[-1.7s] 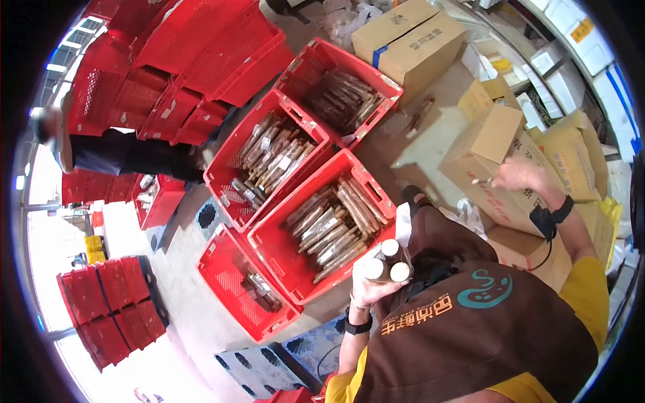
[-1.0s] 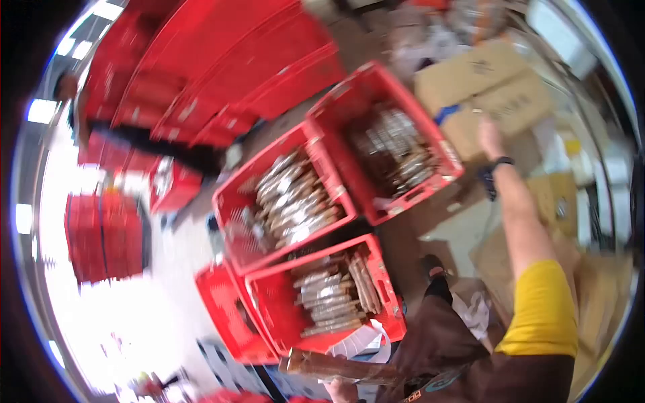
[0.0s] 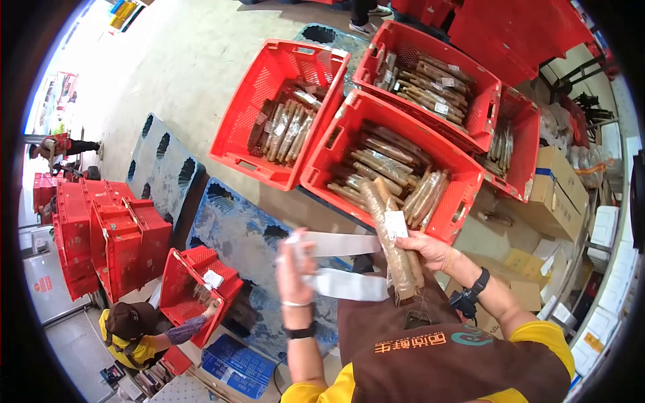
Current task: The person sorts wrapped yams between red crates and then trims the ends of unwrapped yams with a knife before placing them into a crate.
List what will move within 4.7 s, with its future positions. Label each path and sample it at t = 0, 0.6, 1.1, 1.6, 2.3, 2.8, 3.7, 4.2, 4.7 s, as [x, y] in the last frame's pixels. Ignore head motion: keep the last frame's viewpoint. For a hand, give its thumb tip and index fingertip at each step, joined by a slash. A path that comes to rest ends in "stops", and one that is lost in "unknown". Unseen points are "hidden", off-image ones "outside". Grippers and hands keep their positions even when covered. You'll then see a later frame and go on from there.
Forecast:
strip of white labels: [328, 264] [168, 225] [216, 201] [233, 165] [340, 221] [333, 213] [315, 208] [301, 232] [229, 212]
plastic-wrapped yam bundle: [391, 238] [287, 114] [297, 91] [310, 100] stops
plastic-wrapped yam bundle: hidden hidden hidden hidden [378, 157] [380, 167] [396, 171] [393, 187] [380, 165]
left hand: [285, 243]/[301, 233] [152, 225]/[155, 217] [221, 211]/[228, 210] [242, 173]/[247, 170] [341, 244]/[350, 244] [333, 233]/[343, 224] [317, 212]/[324, 210] [264, 211]/[280, 207] [172, 211]/[177, 202]
right hand: [398, 241]/[385, 233] [286, 111]/[288, 121] [295, 94]/[301, 89] [247, 160]/[241, 154] [385, 167]/[384, 161] [378, 172]/[382, 161] [377, 180]/[387, 167] [387, 189]/[395, 168] [394, 138]/[375, 143]

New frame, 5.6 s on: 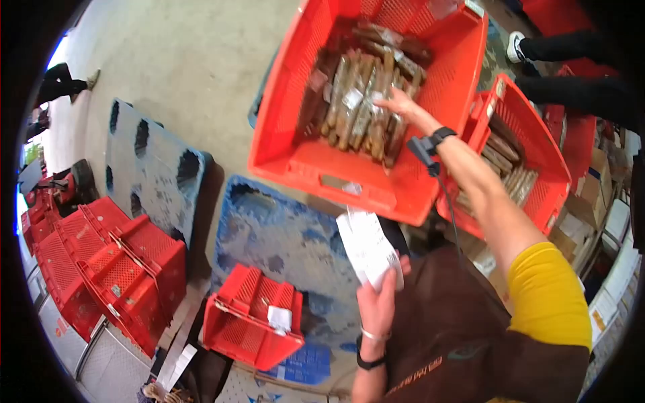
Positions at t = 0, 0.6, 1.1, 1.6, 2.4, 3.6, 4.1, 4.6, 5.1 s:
strip of white labels: [367, 247] [480, 258] [497, 252] [500, 253] [489, 277] [502, 286] [527, 269] [583, 277] [591, 298]
plastic-wrapped yam bundle: [498, 144] [498, 144] [498, 144] [493, 150] [541, 189] [528, 240] [533, 255] [575, 288] [579, 295]
left hand: [392, 270]/[397, 261] [493, 283]/[495, 279] [507, 271]/[504, 265] [507, 267]/[506, 259] [489, 289]/[489, 269] [533, 303]/[529, 273] [539, 302]/[545, 276] [577, 310]/[583, 279] [584, 317]/[588, 297]
right hand: [376, 109]/[378, 102] [509, 222]/[499, 223] [503, 152]/[502, 137] [493, 159]/[497, 143] [536, 203]/[554, 176] [522, 249]/[534, 211] [535, 259]/[541, 239] [573, 297]/[571, 276] [570, 315]/[573, 284]

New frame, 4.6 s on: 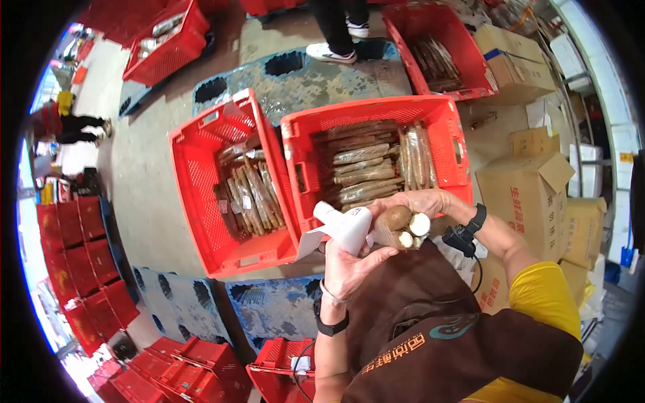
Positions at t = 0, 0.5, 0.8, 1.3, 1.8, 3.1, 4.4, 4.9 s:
strip of white labels: [341, 228] [485, 203] [511, 179] [488, 129] [517, 150] [525, 252] [526, 249] [553, 196]
small curved knife: hidden [534, 67] [534, 67] [515, 64] [588, 122] [622, 256] [623, 230] [611, 194]
plastic-wrapped yam bundle: [403, 227] [504, 202] [503, 184] [507, 134] [533, 132] [563, 246] [561, 238] [575, 195]
left hand: [396, 254]/[376, 219] [512, 226]/[499, 199] [504, 200]/[478, 174] [510, 145]/[487, 134] [538, 152]/[524, 136] [553, 267]/[544, 247] [552, 264]/[546, 235] [566, 221]/[561, 205]
right hand: [401, 239]/[373, 224] [502, 233]/[466, 204] [528, 159]/[507, 148] [515, 70]/[514, 69] [572, 148]/[571, 134] [593, 235]/[598, 218] [589, 207]/[597, 193] [582, 206]/[585, 195]

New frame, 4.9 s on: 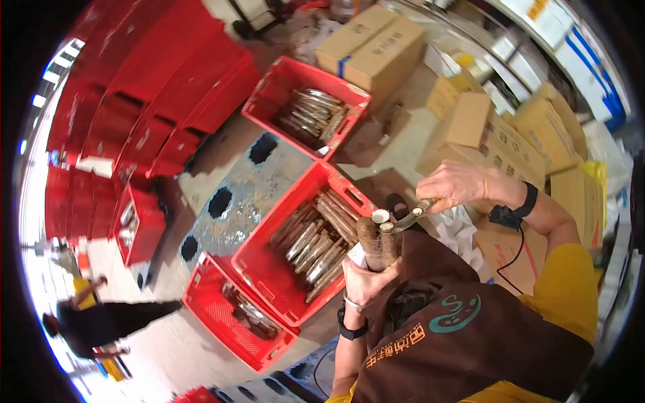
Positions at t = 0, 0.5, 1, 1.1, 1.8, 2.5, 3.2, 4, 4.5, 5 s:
strip of white labels: [357, 256] [365, 191] [368, 155] [355, 166] [313, 262] [306, 331] [279, 393] [275, 347] [321, 317] [333, 317]
small curved knife: [413, 216] [453, 144] [372, 65] [364, 61] hidden hidden hidden hidden hidden hidden
plastic-wrapped yam bundle: [378, 240] [405, 194] [379, 177] [373, 189] [344, 279] [325, 298] [240, 321] [257, 305] stops
left hand: [398, 260]/[389, 245] [418, 200]/[412, 193] [384, 182]/[375, 182] [382, 185]/[374, 186] [332, 286]/[310, 270] [313, 322]/[302, 318] outside [278, 349]/[282, 347] [330, 322]/[337, 316] [343, 326]/[345, 317]
right hand: [430, 216]/[430, 198] [443, 154]/[444, 153] [379, 74]/[383, 74] [371, 66]/[373, 66] [348, 291]/[328, 275] [326, 327]/[305, 309] [227, 330]/[232, 333] [265, 345]/[260, 342] [307, 295]/[308, 298] [333, 272]/[324, 277]

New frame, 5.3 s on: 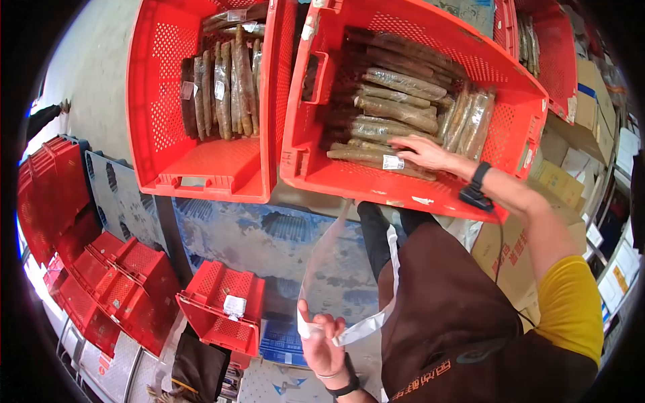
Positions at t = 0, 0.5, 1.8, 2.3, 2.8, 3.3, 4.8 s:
strip of white labels: [348, 327] [350, 269] [216, 317] [212, 263] [204, 243] [294, 254] [372, 240]
plastic-wrapped yam bundle: [383, 161] [378, 158] [309, 56] [232, 64] [250, 77] stops
plastic-wrapped yam bundle: [383, 130] [383, 130] [383, 130] [383, 130] [383, 130] [383, 130] [400, 120]
left hand: [315, 328]/[302, 300] [348, 302]/[365, 284] [210, 336]/[216, 313] [224, 302]/[235, 287] [212, 265]/[222, 252] [332, 309]/[341, 301] [395, 269]/[394, 248]
right hand: [401, 162]/[391, 148] [387, 175]/[389, 154] outside/[284, 14] [217, 57]/[231, 53] [177, 240]/[169, 227] [330, 269]/[321, 268] [388, 125]/[395, 117]

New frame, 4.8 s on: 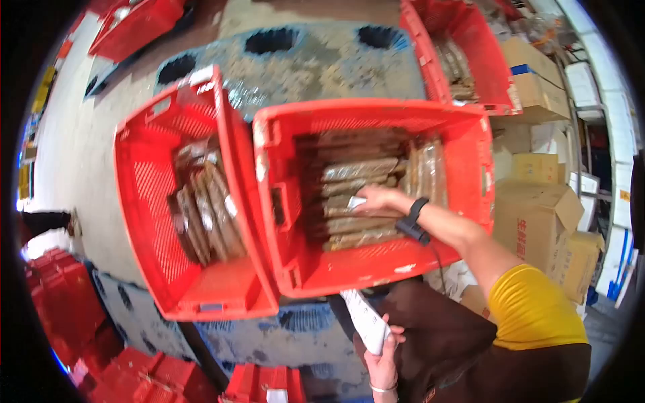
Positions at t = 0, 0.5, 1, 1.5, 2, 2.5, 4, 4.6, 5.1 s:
strip of white labels: [366, 320] [332, 337] [281, 360] [250, 364] [240, 366] [245, 361] [390, 314] [384, 316] [380, 338]
plastic-wrapped yam bundle: [365, 205] [359, 215] [200, 273] [172, 297] [181, 306] [223, 207] hidden hidden hidden
plastic-wrapped yam bundle: [431, 171] [431, 171] [431, 171] [431, 171] [431, 171] [431, 171] [431, 171] [426, 175] [459, 214]
left hand: [390, 335]/[386, 320] [342, 354]/[357, 337] [292, 375]/[299, 357] [261, 378]/[265, 362] [254, 382]/[257, 365] [261, 380]/[265, 367] [412, 337]/[416, 327] [406, 332]/[408, 320] [397, 350]/[394, 331]
right hand: [356, 215]/[360, 203] [369, 230]/[366, 209] [235, 319]/[212, 287] [192, 302]/[167, 287] [199, 309]/[174, 292] [217, 206]/[227, 199] [435, 176]/[441, 169] [420, 177]/[438, 168] [452, 233]/[460, 199]

